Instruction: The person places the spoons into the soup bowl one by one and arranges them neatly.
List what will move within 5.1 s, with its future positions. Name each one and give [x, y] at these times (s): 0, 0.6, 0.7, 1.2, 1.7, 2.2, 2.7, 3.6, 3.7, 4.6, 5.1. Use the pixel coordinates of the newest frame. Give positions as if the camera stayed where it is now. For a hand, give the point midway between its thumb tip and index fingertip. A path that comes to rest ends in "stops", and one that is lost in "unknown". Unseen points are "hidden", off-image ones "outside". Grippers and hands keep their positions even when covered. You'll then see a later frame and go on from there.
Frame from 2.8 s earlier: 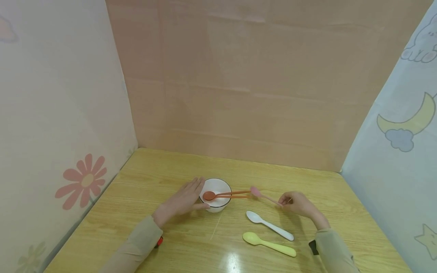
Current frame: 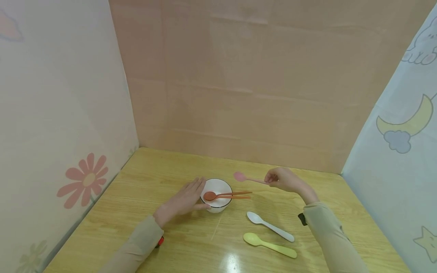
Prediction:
pink spoon: [252, 180] [245, 180] [244, 180] [237, 180] [234, 182] [231, 184] [228, 186] [226, 189] stops
right hand: [272, 186] [265, 184] [264, 184] [257, 184] [254, 184] [251, 186] [248, 187] [243, 189] stops

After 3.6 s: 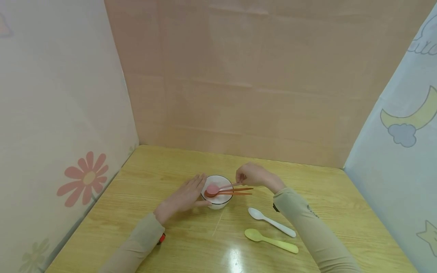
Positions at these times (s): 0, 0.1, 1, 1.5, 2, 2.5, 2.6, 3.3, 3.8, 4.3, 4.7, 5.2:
right hand: [244, 186] [244, 186] [241, 186] [241, 186] [241, 186] [246, 184] [248, 184] [258, 184] [263, 187] [269, 191] [273, 197] [278, 206]

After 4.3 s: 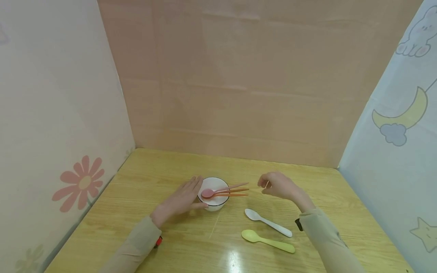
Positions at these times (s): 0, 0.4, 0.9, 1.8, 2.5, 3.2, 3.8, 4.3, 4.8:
right hand: [265, 192] [269, 198] [274, 206] [279, 221] [280, 231] [279, 233] [279, 232] [280, 232] [283, 225]

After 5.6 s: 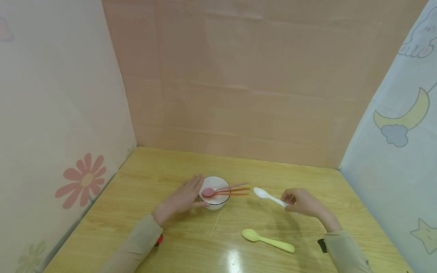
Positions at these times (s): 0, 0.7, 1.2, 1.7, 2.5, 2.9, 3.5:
white spoon: [275, 199] [274, 188] [268, 181] [260, 178] [248, 176] [244, 176] [238, 177]
right hand: [288, 210] [287, 198] [281, 190] [273, 184] [262, 181] [257, 179] [250, 180]

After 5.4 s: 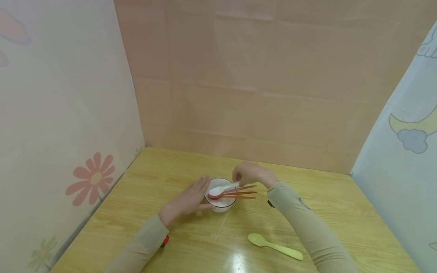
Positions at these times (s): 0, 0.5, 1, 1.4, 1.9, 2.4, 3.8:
right hand: [243, 186] [243, 186] [242, 187] [242, 184] [245, 183] [254, 182] [275, 197]

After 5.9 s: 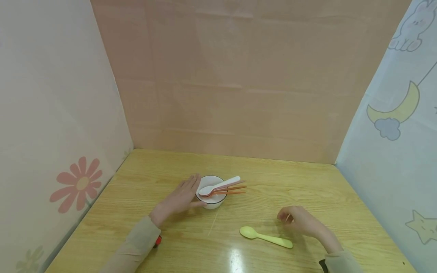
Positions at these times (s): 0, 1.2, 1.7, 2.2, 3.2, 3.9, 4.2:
yellow spoon: [266, 237] [266, 237] [266, 238] [266, 237] [266, 231] [268, 223] [267, 215]
right hand: [286, 228] [281, 245] [281, 245] [281, 246] [281, 238] [283, 230] [283, 222]

